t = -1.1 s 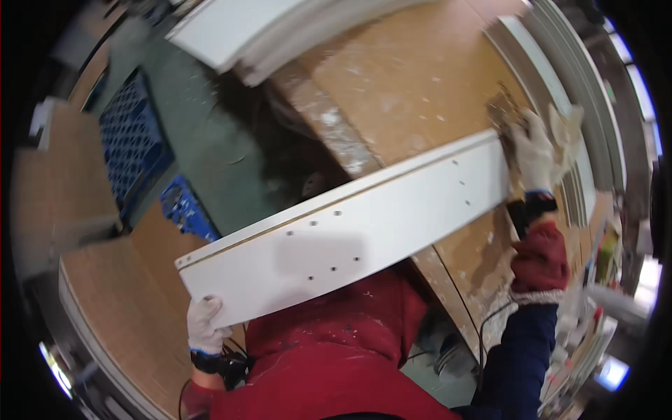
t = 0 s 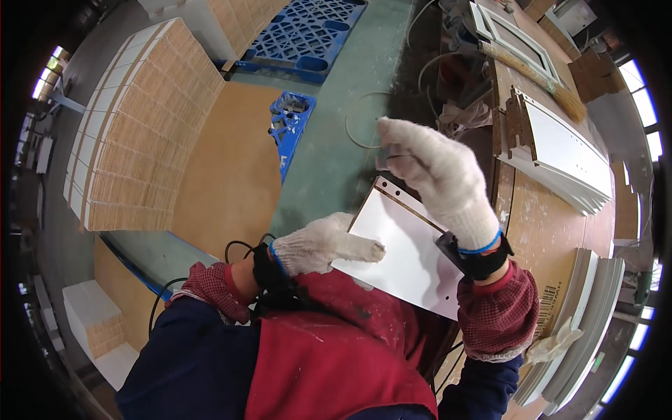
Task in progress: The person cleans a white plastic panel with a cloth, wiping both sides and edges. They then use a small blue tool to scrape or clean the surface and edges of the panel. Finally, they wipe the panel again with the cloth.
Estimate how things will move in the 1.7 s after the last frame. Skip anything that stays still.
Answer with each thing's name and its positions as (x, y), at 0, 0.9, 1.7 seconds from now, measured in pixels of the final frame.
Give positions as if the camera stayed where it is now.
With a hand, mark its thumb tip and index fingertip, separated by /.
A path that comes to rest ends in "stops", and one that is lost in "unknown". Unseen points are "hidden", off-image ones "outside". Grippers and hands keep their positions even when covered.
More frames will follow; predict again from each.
small blue scraper tool: (382, 159) (376, 173) (374, 181)
left hand: (382, 253)/(389, 243) (384, 255)/(390, 245) (366, 277)/(384, 228)
right hand: (395, 166)/(387, 129) (395, 179)/(370, 148) (391, 182)/(372, 152)

